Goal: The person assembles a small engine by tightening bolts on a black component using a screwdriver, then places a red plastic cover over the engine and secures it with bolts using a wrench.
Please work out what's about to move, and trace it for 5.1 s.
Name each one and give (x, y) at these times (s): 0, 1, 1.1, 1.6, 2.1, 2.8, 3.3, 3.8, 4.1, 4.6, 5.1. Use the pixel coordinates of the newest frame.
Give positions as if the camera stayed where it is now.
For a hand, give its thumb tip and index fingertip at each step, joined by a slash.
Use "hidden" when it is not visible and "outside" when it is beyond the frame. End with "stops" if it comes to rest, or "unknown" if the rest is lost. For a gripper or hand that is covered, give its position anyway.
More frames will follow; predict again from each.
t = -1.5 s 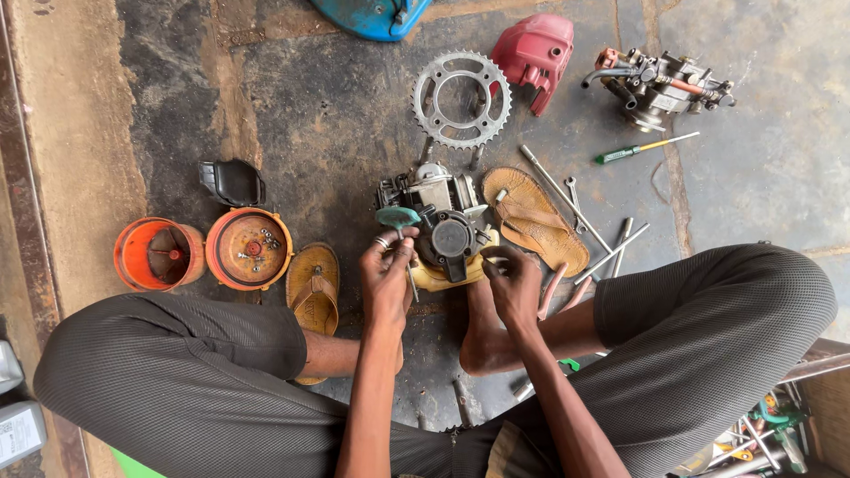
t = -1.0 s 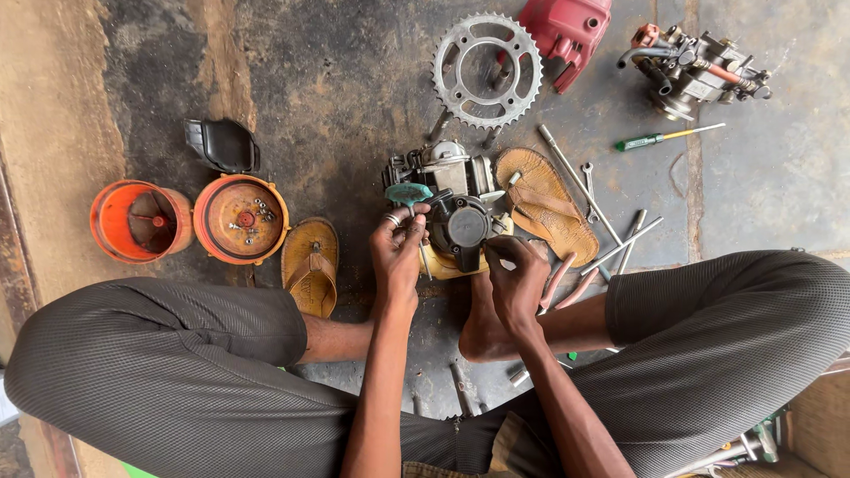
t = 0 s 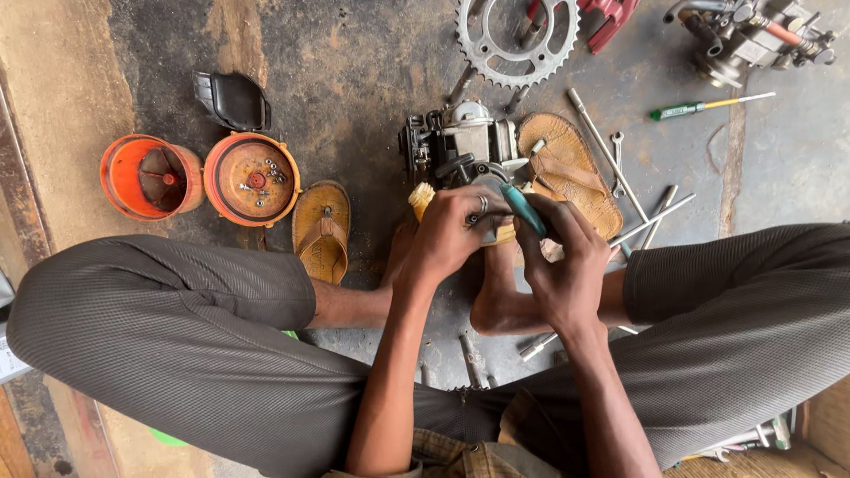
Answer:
teal T-handle screwdriver: (522, 208) (518, 210) (518, 209) (513, 214) (515, 215) (514, 214) (511, 210) (520, 214) (499, 219) stops
left hand: (504, 220)/(511, 206) (502, 223)/(508, 208) (501, 224)/(508, 210) (497, 224)/(506, 210) (499, 227)/(505, 211) (500, 228)/(505, 212) (494, 223)/(503, 209) (498, 226)/(501, 212) (485, 220)/(495, 206) (492, 221)/(492, 210) (480, 224)/(497, 210)
right hand: (520, 221)/(528, 198) (513, 223)/(525, 199) (512, 225)/(523, 201) (509, 229)/(521, 202) (510, 229)/(520, 204) (508, 229)/(521, 197) (509, 230)/(517, 185) (512, 221)/(514, 240) (538, 234)/(529, 209) (496, 243)/(499, 198) (522, 250)/(510, 213)

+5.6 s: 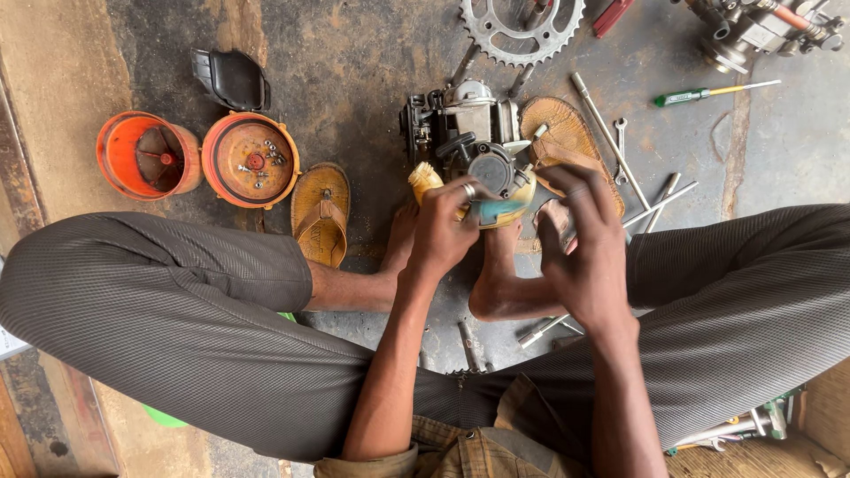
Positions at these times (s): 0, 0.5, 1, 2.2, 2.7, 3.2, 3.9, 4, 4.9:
teal T-handle screwdriver: (499, 210) (497, 205) (505, 212) (563, 195) (565, 196) (563, 198) (546, 204) (547, 188) (541, 199)
left hand: (483, 209)/(492, 195) (486, 204)/(491, 197) (489, 208)/(494, 197) (529, 201)/(547, 190) (530, 201)/(549, 190) (527, 205)/(544, 193) (526, 211)/(536, 194) (533, 212)/(535, 191) (526, 203)/(531, 190)
right hand: (541, 220)/(543, 197) (528, 210)/(527, 173) (510, 229)/(499, 193) (558, 198)/(572, 176) (560, 199)/(574, 178) (559, 203)/(571, 182) (547, 207)/(574, 198) (545, 201)/(565, 213) (547, 217)/(560, 193)

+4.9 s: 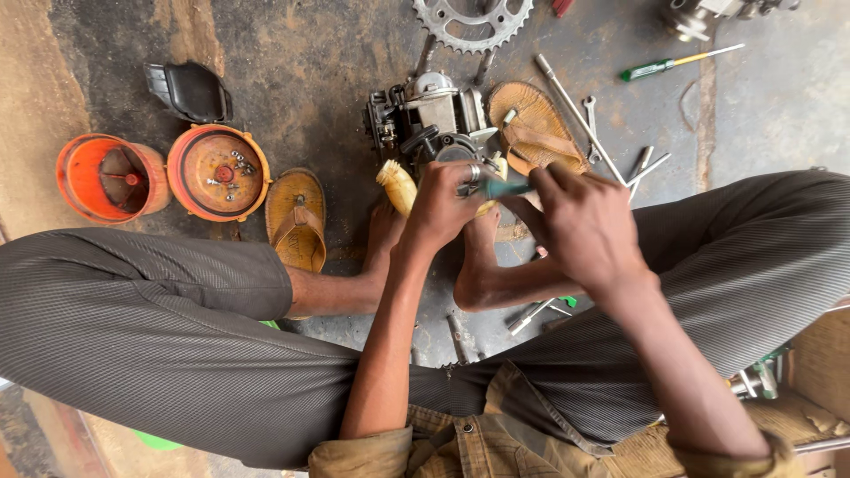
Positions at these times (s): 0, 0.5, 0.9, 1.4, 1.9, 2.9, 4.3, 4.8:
right hand: (515, 204)/(526, 180) (514, 198)/(533, 191) (518, 206)/(526, 189) (546, 211)/(516, 173) (535, 196)/(518, 175) (519, 198)/(529, 185) (501, 191)/(527, 192) (535, 217)/(490, 188)

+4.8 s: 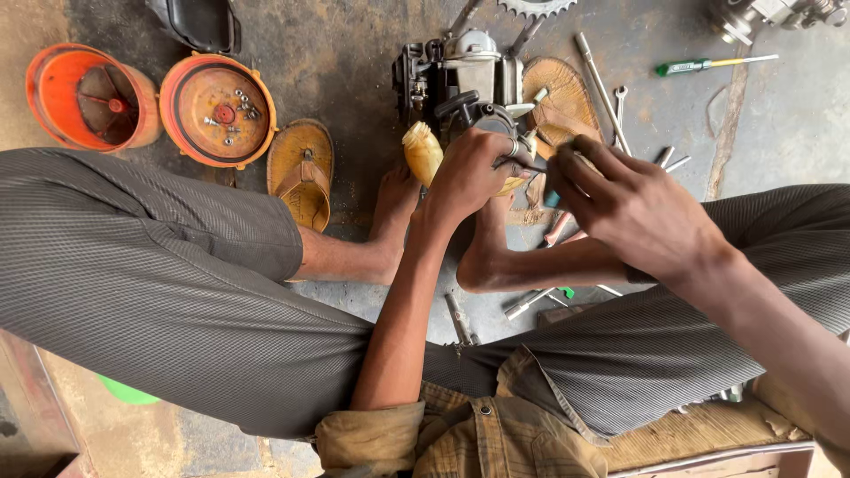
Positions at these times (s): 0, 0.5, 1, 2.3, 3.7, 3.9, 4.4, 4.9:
teal T-handle screwdriver: (552, 179) (556, 166) (556, 181) (542, 173) (565, 122) (574, 117) (569, 128) (543, 121)
left hand: (519, 163)/(533, 155) (515, 162)/(527, 153) (514, 165)/(526, 161) (491, 168)/(514, 125) (488, 122)/(497, 106) (487, 123)/(496, 105) (491, 124)/(501, 106) (528, 132)/(528, 110)
right hand: (582, 200)/(545, 162) (577, 197)/(569, 143) (544, 162)/(544, 129) (582, 183)/(547, 168) (587, 137)/(559, 108) (585, 127)/(561, 104) (555, 141)/(542, 104) (560, 140)/(582, 146)

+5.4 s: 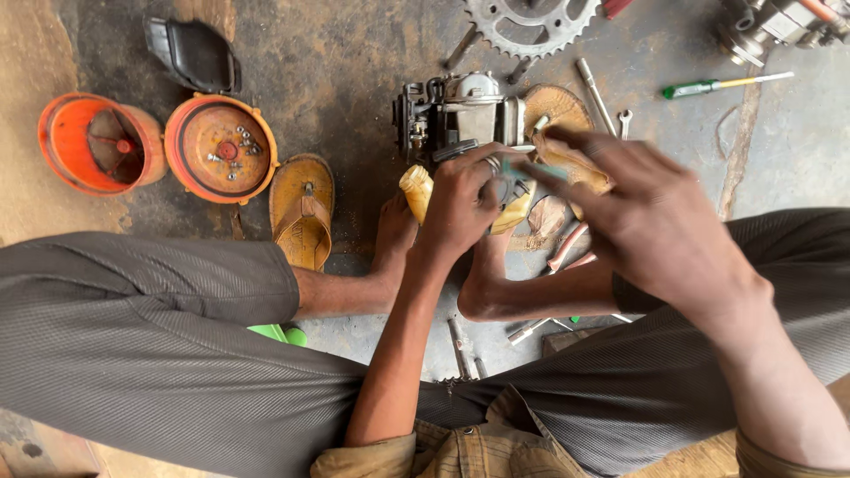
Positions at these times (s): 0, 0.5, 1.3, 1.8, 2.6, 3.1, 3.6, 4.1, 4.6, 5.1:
teal T-handle screwdriver: (531, 171) (517, 174) (525, 166) (517, 169) (520, 179) (514, 164) (502, 162) (507, 144) (519, 124) (525, 124)
left hand: (491, 175)/(516, 160) (503, 175)/(506, 165) (493, 166)/(510, 153) (506, 165)/(513, 157) (499, 166)/(511, 161) (497, 166)/(508, 149) (511, 226)/(487, 135) (494, 199)/(467, 129) (502, 213)/(478, 133) (503, 168)/(500, 140)
right hand: (590, 199)/(539, 161) (544, 171)/(555, 188) (573, 163)/(562, 133) (545, 161)/(556, 171) (532, 188)/(541, 143) (524, 183)/(518, 124) (492, 168)/(509, 171) (481, 168)/(470, 175) (495, 130)/(497, 114) (503, 129)/(493, 134)

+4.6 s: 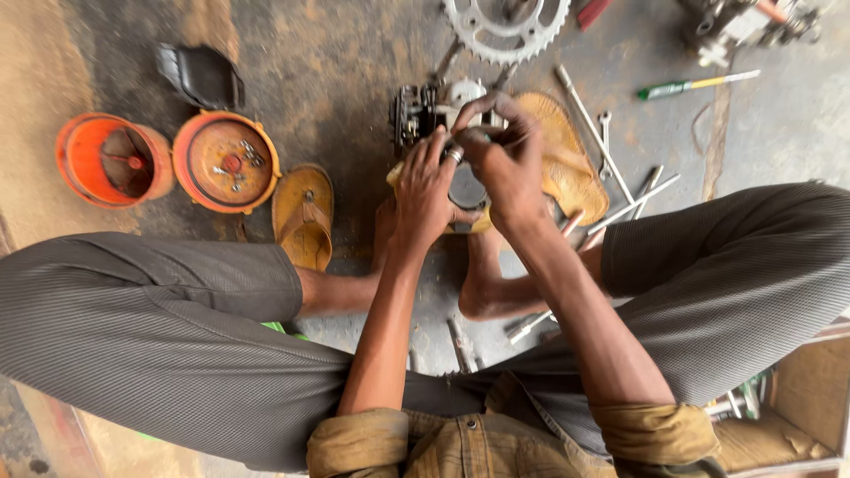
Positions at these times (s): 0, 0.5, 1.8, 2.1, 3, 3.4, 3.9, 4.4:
teal T-handle screwdriver: (485, 135) (489, 135) (480, 170) (479, 170) (476, 174) (481, 200) (479, 201) (486, 182)
left hand: (481, 220)/(455, 147) (477, 177)/(473, 152) (454, 188)/(461, 172) stops
right hand: (464, 141)/(464, 127) (470, 140)/(461, 144) (466, 180)/(458, 183) (469, 178)/(459, 183) (470, 181)/(459, 185) (468, 200)/(467, 193) (467, 190)/(477, 176) (475, 194)/(490, 167)

